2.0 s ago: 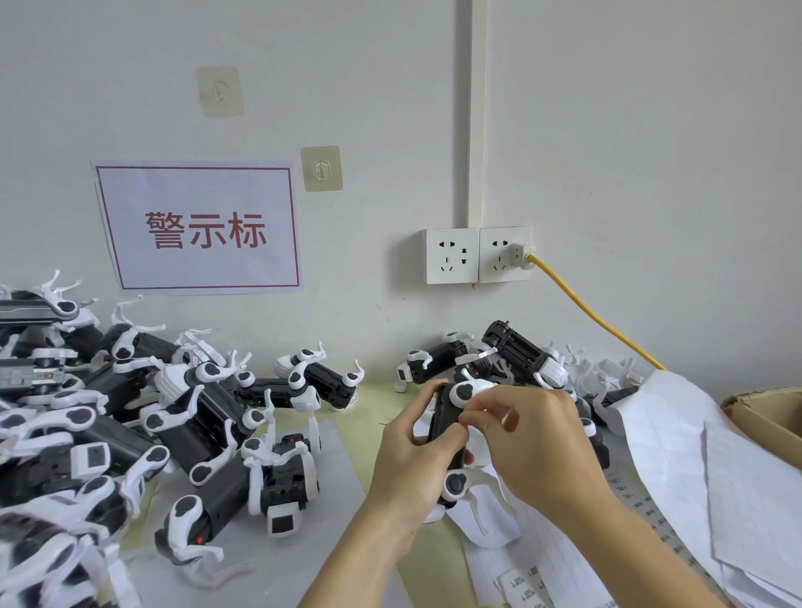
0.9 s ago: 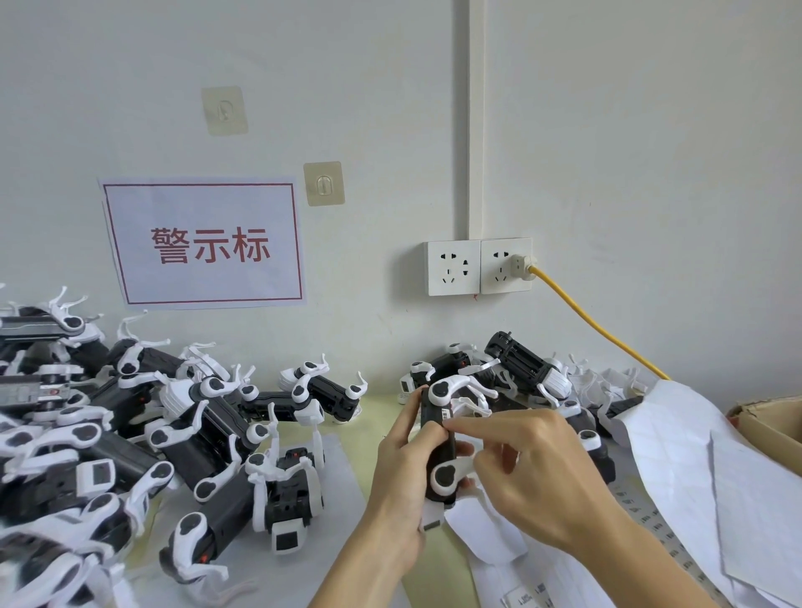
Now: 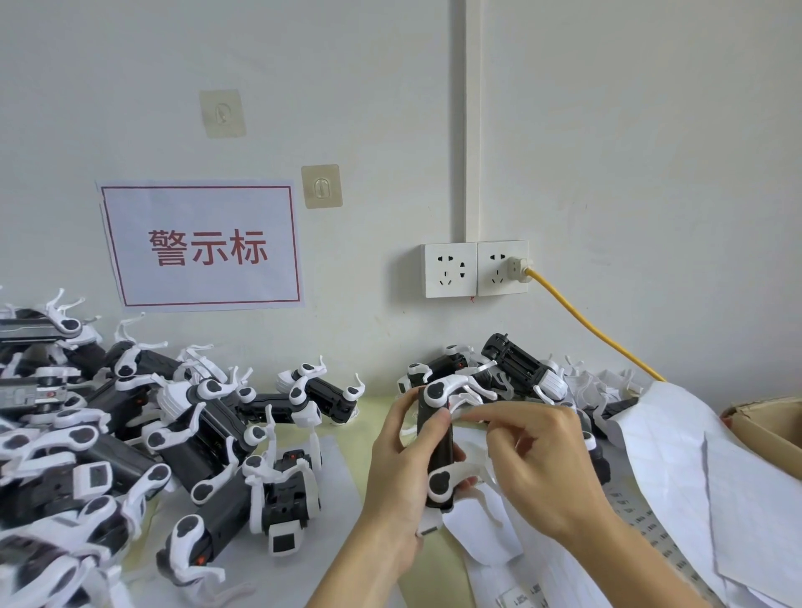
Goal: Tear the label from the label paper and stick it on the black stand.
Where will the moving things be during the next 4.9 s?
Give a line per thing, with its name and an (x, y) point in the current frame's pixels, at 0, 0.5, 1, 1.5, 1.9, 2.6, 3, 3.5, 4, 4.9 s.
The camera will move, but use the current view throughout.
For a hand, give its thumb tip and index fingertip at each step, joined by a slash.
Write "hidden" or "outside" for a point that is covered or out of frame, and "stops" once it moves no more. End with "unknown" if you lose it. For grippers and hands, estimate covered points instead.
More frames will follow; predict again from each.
black stand with white legs: (437, 445) (455, 454) (486, 407) (449, 404) (449, 418) (477, 429) outside hidden hidden hidden
black stand with white legs: (327, 394) (327, 394) (327, 394) (327, 394) (327, 394) (327, 394) (327, 394) (327, 394) (341, 398) (408, 366)
glossy label sheet: (546, 559) (546, 559) (546, 559) (546, 559) (546, 559) (546, 559) (546, 559) (546, 559) (576, 527) (552, 523)
small white label: (456, 425) (467, 432) (502, 397) (467, 401) (472, 423) (496, 431) hidden hidden hidden hidden
left hand: (452, 413)/(444, 389) (470, 440)/(469, 390) (465, 420)/(461, 411) (385, 400)/(415, 408) (387, 399)/(415, 410) (413, 404)/(432, 416) (413, 412)/(444, 426) (448, 444)/(459, 432) (334, 400)/(331, 389) (416, 325)/(404, 346)
right hand: (502, 431)/(457, 418) (471, 398)/(464, 363) (541, 365)/(510, 360) (494, 391)/(499, 362) (495, 396)/(478, 387) (521, 415)/(496, 410) outside/(771, 352) (522, 440)/(499, 415) (506, 444)/(488, 417) (575, 430)/(543, 411)

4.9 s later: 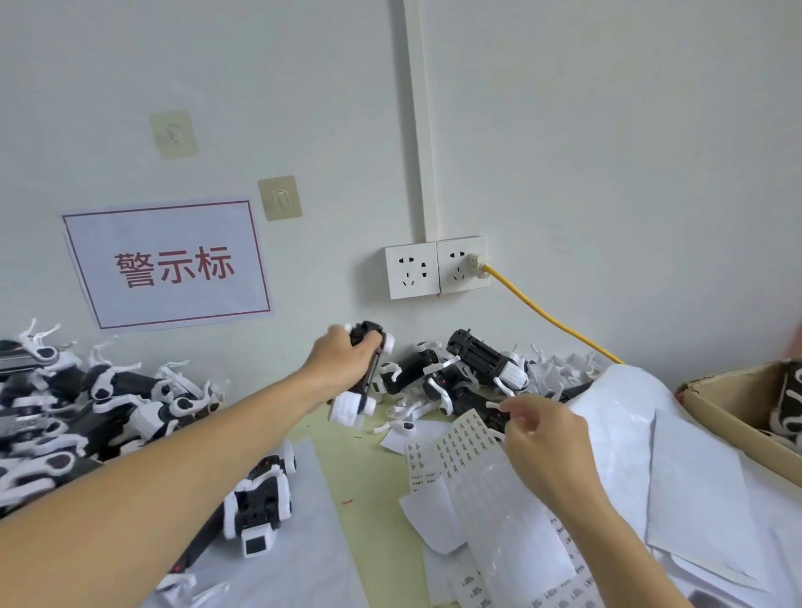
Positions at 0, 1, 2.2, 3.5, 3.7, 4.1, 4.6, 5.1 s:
black stand with white legs: (363, 372) (333, 459) stops
glossy label sheet: (501, 508) (488, 502) (465, 522) (478, 535) (482, 535) (486, 530) (502, 534) (502, 545)
small white label: hidden hidden hidden hidden hidden (437, 440) (402, 416) (388, 419)
left hand: (373, 330)/(364, 351) (430, 426)/(412, 395) (432, 432)/(443, 433) (433, 433)/(442, 446) (438, 432)/(449, 438) (428, 432)/(441, 437) (401, 422)/(410, 425) (389, 422)/(404, 429)
right hand: (522, 421)/(494, 404) (478, 440)/(472, 434) (442, 436)/(433, 452) (448, 446)/(435, 459) (453, 443)/(435, 455) (456, 442)/(444, 454) (456, 424)/(426, 412) (414, 459)/(374, 429)

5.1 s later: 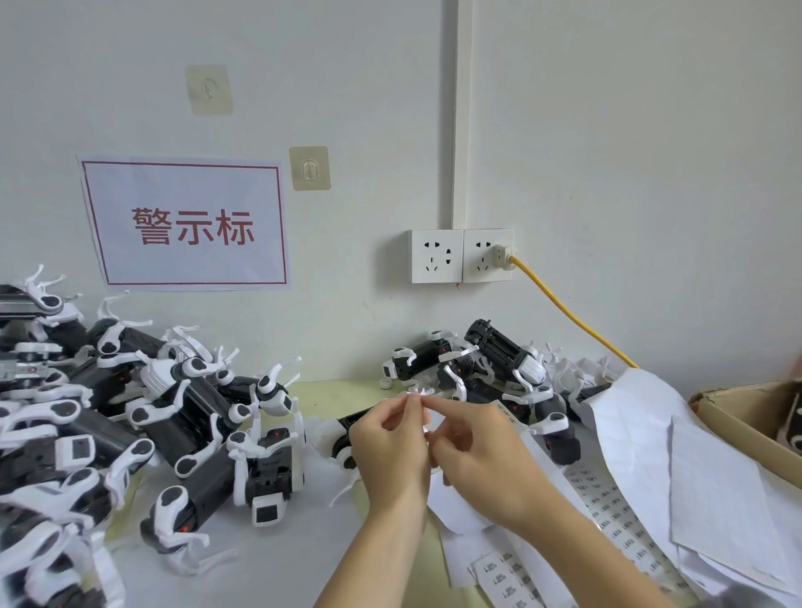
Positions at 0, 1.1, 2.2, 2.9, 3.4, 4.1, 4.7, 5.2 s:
black stand with white legs: (350, 429) (405, 397) (438, 414) stops
small white label: (416, 395) hidden (455, 410) (455, 409) (455, 409) hidden hidden hidden
left hand: (413, 401)/(431, 407) (423, 406)/(396, 390) (457, 424)/(444, 357) (464, 412)/(445, 355) (463, 410)/(445, 359) (463, 406)/(445, 359) (454, 405)/(445, 360) (456, 407)/(449, 359)
right hand: (443, 436)/(407, 401) (453, 422)/(456, 417) (465, 405)/(461, 417) (467, 399)/(461, 408) stops

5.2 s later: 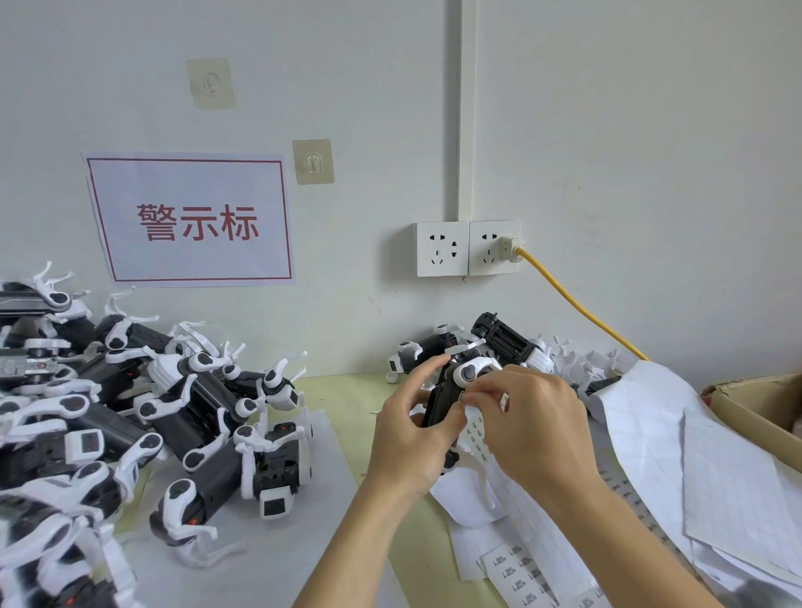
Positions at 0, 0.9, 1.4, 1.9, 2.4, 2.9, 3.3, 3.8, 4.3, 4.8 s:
black stand with white legs: (444, 404) (443, 400) (426, 393) (425, 393) (422, 395) (424, 399) (420, 397) (407, 393) (420, 384) (440, 350)
small white label: hidden (464, 391) (434, 378) (435, 380) (431, 379) (427, 378) (420, 377) (411, 375) (416, 365) (450, 335)
left hand: (463, 399)/(456, 351) (464, 395)/(455, 344) (436, 387)/(420, 342) (434, 388)/(423, 342) (429, 369)/(417, 341) (423, 387)/(424, 343) (429, 371)/(418, 347) (416, 381)/(400, 346) (413, 383)/(429, 380) (448, 377)/(430, 372)
right hand: (474, 390)/(466, 400) (477, 382)/(469, 392) (462, 404)/(424, 381) (467, 406)/(427, 368) (474, 407)/(431, 391) (467, 409)/(420, 363) (469, 405)/(427, 396) (439, 401)/(425, 404) (426, 414)/(439, 411) (478, 362)/(466, 376)

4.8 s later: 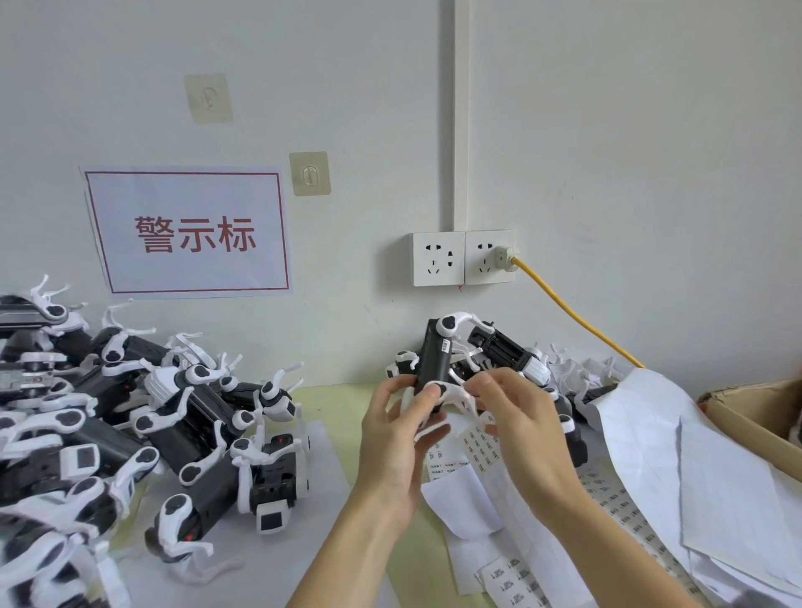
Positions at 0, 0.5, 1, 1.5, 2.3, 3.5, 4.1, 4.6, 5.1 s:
black stand with white legs: (436, 361) (452, 377) (462, 381) (444, 379) (457, 413) hidden hidden hidden hidden
black stand with white legs: (251, 399) (251, 399) (251, 399) (251, 399) (251, 399) (261, 395) (279, 388) (322, 343) (392, 413)
glossy label sheet: (526, 520) (526, 520) (526, 520) (526, 520) (526, 520) (526, 520) (526, 520) (526, 520) (606, 512)
small white label: (446, 346) (471, 368) (484, 379) (454, 379) (471, 411) hidden hidden hidden hidden
left hand: (444, 389)/(427, 383) (451, 394)/(437, 377) (451, 384)/(431, 390) (413, 383)/(431, 390) (439, 392)/(423, 415) (318, 401)/(312, 376) (263, 402)/(286, 385) (328, 329)/(304, 318) (372, 401)/(358, 411)
right hand: (473, 373)/(462, 387) (529, 362)/(527, 338) (515, 365)/(487, 355) (493, 369)/(499, 331) (497, 393)/(481, 383) (540, 395)/(513, 383) (535, 396)/(508, 387) (547, 402)/(514, 388) (552, 434)/(566, 452)

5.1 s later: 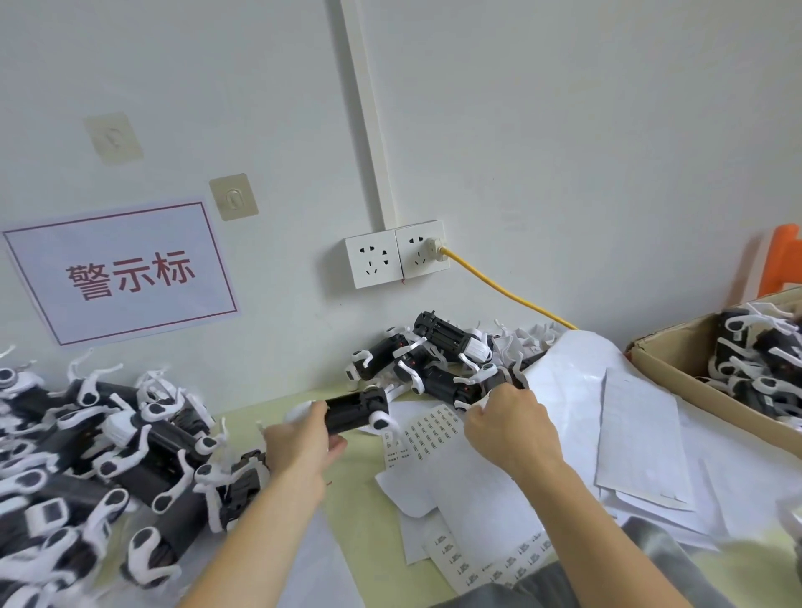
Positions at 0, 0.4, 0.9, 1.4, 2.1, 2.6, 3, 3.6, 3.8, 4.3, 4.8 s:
black stand with white legs: (343, 414) (345, 431) (310, 449) stops
glossy label sheet: (474, 483) (462, 487) (441, 461) (421, 486) (419, 499) (407, 501) (404, 503) (406, 498) (403, 493) (427, 524) (427, 524)
small white label: hidden hidden hidden hidden hidden hidden hidden hidden (391, 409) (377, 405) (361, 403)
left hand: (324, 407)/(314, 417) (333, 418)/(293, 408) (403, 406)/(407, 399) (398, 409)/(407, 410) (398, 405)/(403, 413) (391, 412)/(402, 422) (389, 412)/(401, 416) (394, 406)/(403, 410) (381, 405)/(391, 410) (367, 406)/(375, 413) (360, 407)/(372, 409)
right hand: (484, 408)/(495, 422) (454, 430)/(459, 437) (429, 403)/(420, 411) (408, 404)/(404, 420) (407, 410)/(398, 417) (405, 413)/(396, 423) (412, 417)/(400, 423) (418, 418)/(402, 423) (426, 416)/(406, 410) (457, 386)/(448, 382) (379, 427)/(333, 419)

